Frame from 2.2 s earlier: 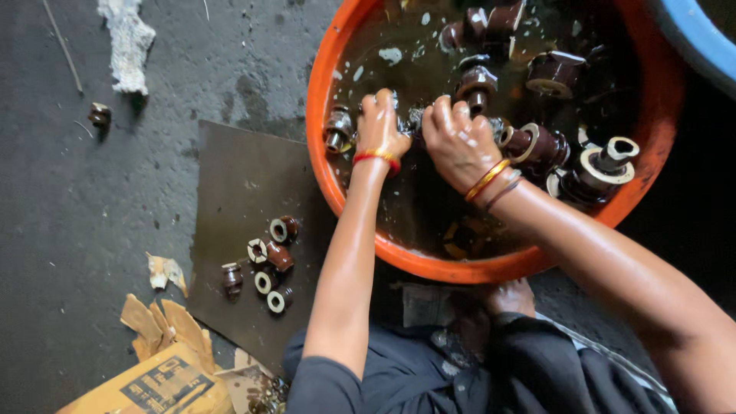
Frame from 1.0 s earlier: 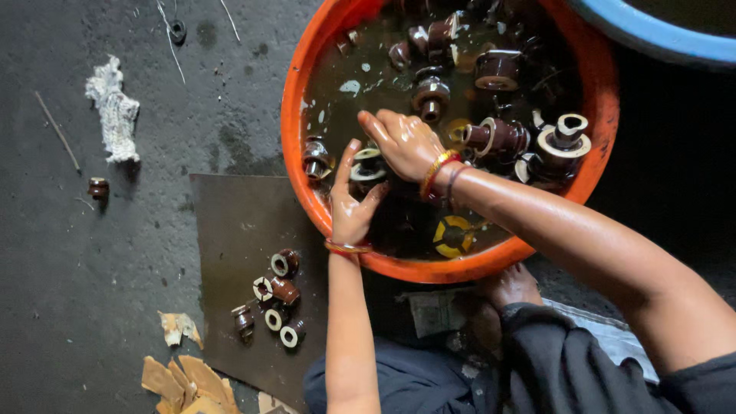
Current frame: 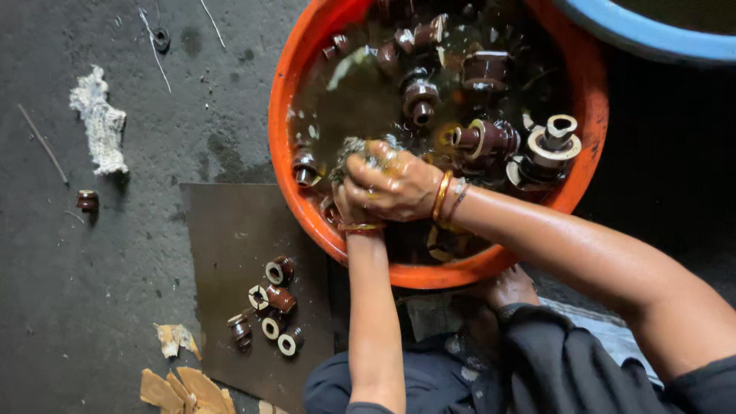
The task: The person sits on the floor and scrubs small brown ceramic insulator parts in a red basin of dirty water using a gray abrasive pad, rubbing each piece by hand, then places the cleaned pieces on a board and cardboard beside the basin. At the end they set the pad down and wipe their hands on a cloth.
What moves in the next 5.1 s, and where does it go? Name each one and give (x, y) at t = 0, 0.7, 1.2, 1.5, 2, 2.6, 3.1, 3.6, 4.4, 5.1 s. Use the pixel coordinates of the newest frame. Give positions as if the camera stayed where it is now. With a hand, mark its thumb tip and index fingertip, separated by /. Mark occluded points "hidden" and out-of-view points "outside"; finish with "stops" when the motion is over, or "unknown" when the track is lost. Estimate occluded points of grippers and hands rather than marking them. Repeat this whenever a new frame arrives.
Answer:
gray abrasive scrub pad: (359, 156) (372, 136) hidden hidden hidden (391, 152) (407, 166) (421, 158) (415, 166) (355, 151)
brown ceramic insulator: (359, 183) (357, 181) (362, 194) (365, 187) (370, 175) (327, 186) (279, 278) (262, 312) (268, 271) (261, 269)
brown ceramic insulator: (305, 167) (305, 167) (305, 167) (305, 167) (305, 167) (305, 167) (305, 167) (305, 167) (305, 167) (325, 166)
left hand: (364, 167)/(369, 151) (320, 174)/(354, 163) (336, 185)/(361, 173) (339, 159)/(360, 156) (339, 155)/(352, 166) (315, 133)/(316, 155) (327, 143)/(311, 157) (241, 302)/(250, 304) (252, 264)/(257, 257) (331, 151)/(319, 137)
right hand: (363, 200)/(348, 178) (370, 133)/(377, 131) (370, 142)/(358, 121) (366, 188)/(349, 176) (373, 158)/(377, 152) (388, 155)/(390, 145) (395, 155)/(398, 143) (407, 149)/(413, 142) (402, 165)/(403, 153) (368, 159)/(355, 134)

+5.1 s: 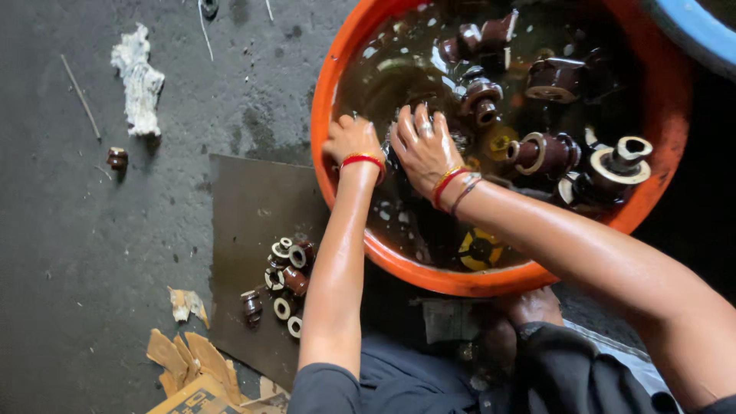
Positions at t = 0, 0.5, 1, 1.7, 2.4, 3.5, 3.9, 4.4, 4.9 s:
gray abrasive scrub pad: (394, 144) (390, 118) (385, 120) (381, 115) hidden (383, 142) (411, 127) (425, 138) (446, 135)
brown ceramic insulator: (364, 154) (378, 156) (378, 161) (378, 167) hidden (406, 163) (413, 170) (375, 181) (282, 299)
left hand: (366, 140)/(357, 124) (389, 146)/(378, 144) (367, 121)/(387, 116) (352, 154)/(365, 150) (397, 160)/(385, 143) (435, 180)/(373, 120) (430, 183)/(390, 135) (410, 175)/(370, 130) (287, 271)/(277, 274)
right hand: (406, 154)/(397, 127) (390, 133)/(387, 115) (383, 160)/(386, 139) (382, 118)/(390, 114) (366, 180)/(356, 160) (389, 142)/(392, 137) (419, 110)/(422, 125) (424, 120)/(438, 129) (437, 124)/(462, 132)

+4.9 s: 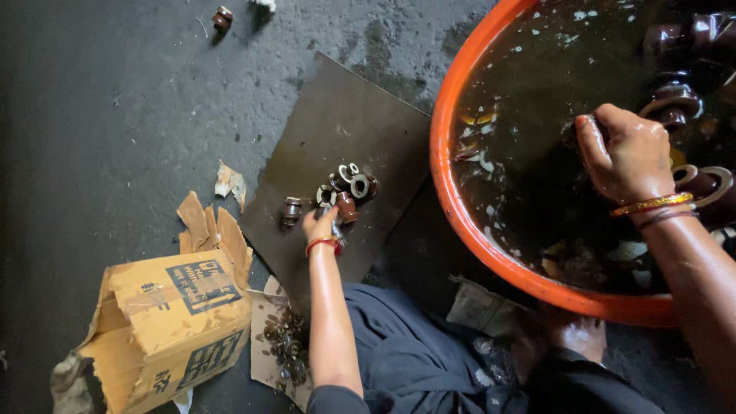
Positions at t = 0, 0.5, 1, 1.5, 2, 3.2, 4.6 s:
gray abrasive scrub pad: (578, 136) (605, 106) (719, 82) (706, 166) (616, 144) (588, 165) (588, 165)
brown ceramic insulator: (330, 219) (351, 227) stops
left hand: (339, 198)/(327, 196) (324, 196)/(321, 193) (397, 131)/(396, 115) (554, 197)/(558, 169) (583, 249)/(602, 244) (546, 243)/(573, 226) (546, 224)/(572, 225)
right hand: (581, 120)/(600, 140) (607, 97)/(618, 95) (703, 6)/outside (695, 98)/(731, 79) (604, 148)/(622, 122) outside (577, 413)/(603, 378)

